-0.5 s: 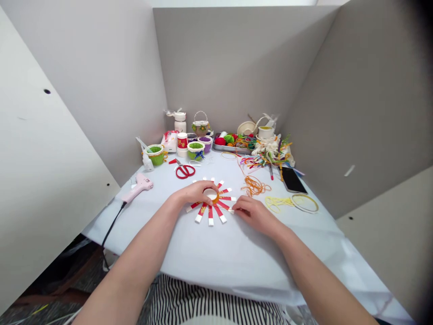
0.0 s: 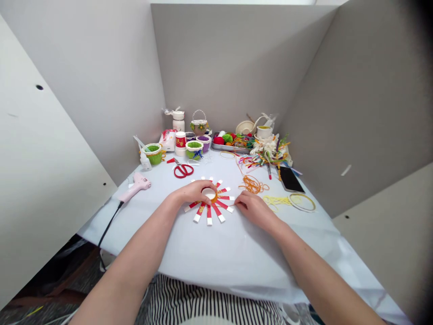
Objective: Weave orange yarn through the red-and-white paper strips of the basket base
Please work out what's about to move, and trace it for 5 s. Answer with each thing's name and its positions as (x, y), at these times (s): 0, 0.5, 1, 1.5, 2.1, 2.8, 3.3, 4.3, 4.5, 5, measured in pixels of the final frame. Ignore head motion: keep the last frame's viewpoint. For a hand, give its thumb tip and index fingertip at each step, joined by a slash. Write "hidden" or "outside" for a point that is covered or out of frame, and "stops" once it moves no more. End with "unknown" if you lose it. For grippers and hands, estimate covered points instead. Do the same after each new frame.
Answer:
left hand: (211, 204)/(217, 194) (213, 203)/(217, 192) (211, 199)/(215, 187) (205, 200)/(216, 193) (204, 202)/(216, 195) (212, 200)/(212, 190) (202, 201)/(214, 194) (202, 203)/(215, 197) (209, 207)/(215, 196) (207, 200)/(219, 190)
right hand: (239, 202)/(235, 206) (226, 191)/(227, 194) (228, 191)/(228, 193) (240, 210)/(233, 212) (236, 197)/(233, 199) (228, 188)/(227, 190) (236, 200)/(230, 201) (226, 190)/(225, 192) (227, 191)/(226, 193) (233, 193)/(229, 195)

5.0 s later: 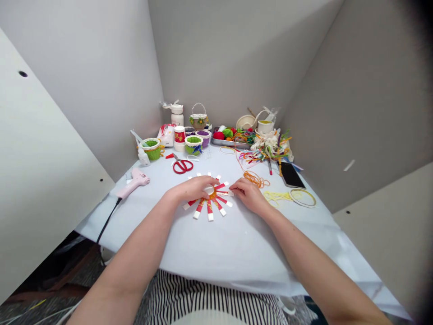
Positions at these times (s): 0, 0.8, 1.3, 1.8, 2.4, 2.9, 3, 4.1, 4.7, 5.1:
left hand: (207, 197)/(219, 186) (202, 198)/(214, 194) (203, 199)/(215, 196) (202, 199)/(215, 196) (212, 198)/(212, 184) (208, 199)/(215, 192) (206, 200)/(215, 193) (202, 197)/(219, 196) (214, 196)/(217, 183) (207, 190)/(218, 189)
right hand: (234, 189)/(229, 191) (239, 197)/(234, 200) (242, 219)/(235, 218) (228, 187)/(225, 189) (228, 185)/(224, 186) (234, 191)/(230, 192) (235, 194)/(230, 195) (228, 189)/(229, 192) (230, 187)/(230, 189) (234, 194)/(229, 193)

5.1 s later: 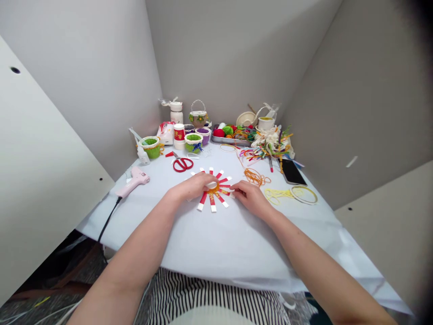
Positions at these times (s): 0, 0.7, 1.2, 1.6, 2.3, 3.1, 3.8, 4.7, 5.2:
left hand: (207, 188)/(219, 187) (206, 191)/(220, 189) (213, 195)/(220, 191) (212, 194)/(221, 186) (208, 194)/(219, 189) (216, 193)/(219, 181) (208, 195)/(218, 188) (208, 197)/(217, 190) (212, 194)/(216, 183)
right hand: (235, 192)/(230, 191) (238, 196)/(236, 199) (231, 186)/(231, 189) (233, 190)/(230, 192) (241, 201)/(236, 204) (228, 185)/(228, 187) (245, 203)/(237, 205) (231, 183)/(227, 184) (232, 184)/(228, 185)

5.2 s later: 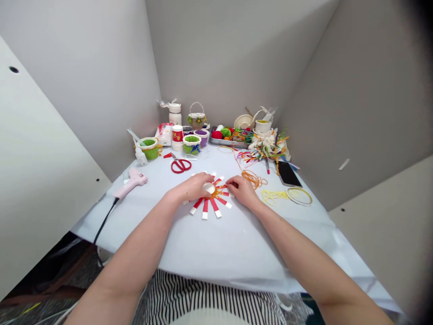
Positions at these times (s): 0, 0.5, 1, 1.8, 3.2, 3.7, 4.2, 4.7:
left hand: (210, 195)/(214, 185) (208, 193)/(213, 186) (204, 191)/(212, 187) (204, 190)/(212, 188) (203, 190)/(213, 189) (204, 190)/(214, 189) (214, 199)/(219, 194) (209, 191)/(215, 183)
right hand: (230, 185)/(226, 186) (228, 190)/(225, 191) (229, 200)/(225, 204) (233, 202)/(229, 208) (231, 202)/(227, 205) (234, 201)/(231, 204) (229, 193)/(231, 197) (231, 193)/(229, 195)

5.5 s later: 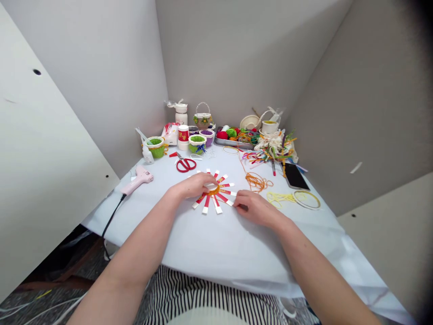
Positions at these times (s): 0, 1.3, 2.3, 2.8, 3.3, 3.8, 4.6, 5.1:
left hand: (208, 190)/(219, 187) (209, 191)/(219, 185) (209, 193)/(221, 191) (220, 194)/(223, 185) (208, 192)/(218, 184) (207, 193)/(217, 185) (220, 198)/(224, 190) (209, 190)/(218, 183)
right hand: (240, 206)/(234, 211) (237, 193)/(233, 195) (237, 194)/(238, 197) (235, 191)/(236, 194) (238, 195)/(233, 196) (244, 205)/(238, 209) (237, 191)/(235, 193) (235, 196)/(233, 198)

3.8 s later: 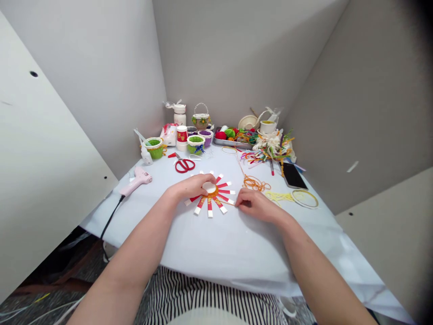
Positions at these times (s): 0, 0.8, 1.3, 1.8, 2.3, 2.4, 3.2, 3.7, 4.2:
left hand: (206, 193)/(215, 185) (218, 198)/(222, 190) (208, 191)/(217, 184) (205, 189)/(215, 184) (206, 189)/(214, 185) (207, 191)/(215, 187) (218, 196)/(222, 186) (206, 192)/(215, 187) (205, 192)/(216, 188)
right hand: (243, 205)/(237, 209) (235, 191)/(234, 193) (234, 196)/(231, 198) (242, 201)/(233, 204) (241, 197)/(235, 202) (241, 195)/(234, 199) (237, 189)/(231, 190) (236, 200)/(233, 202) (240, 206)/(235, 211)

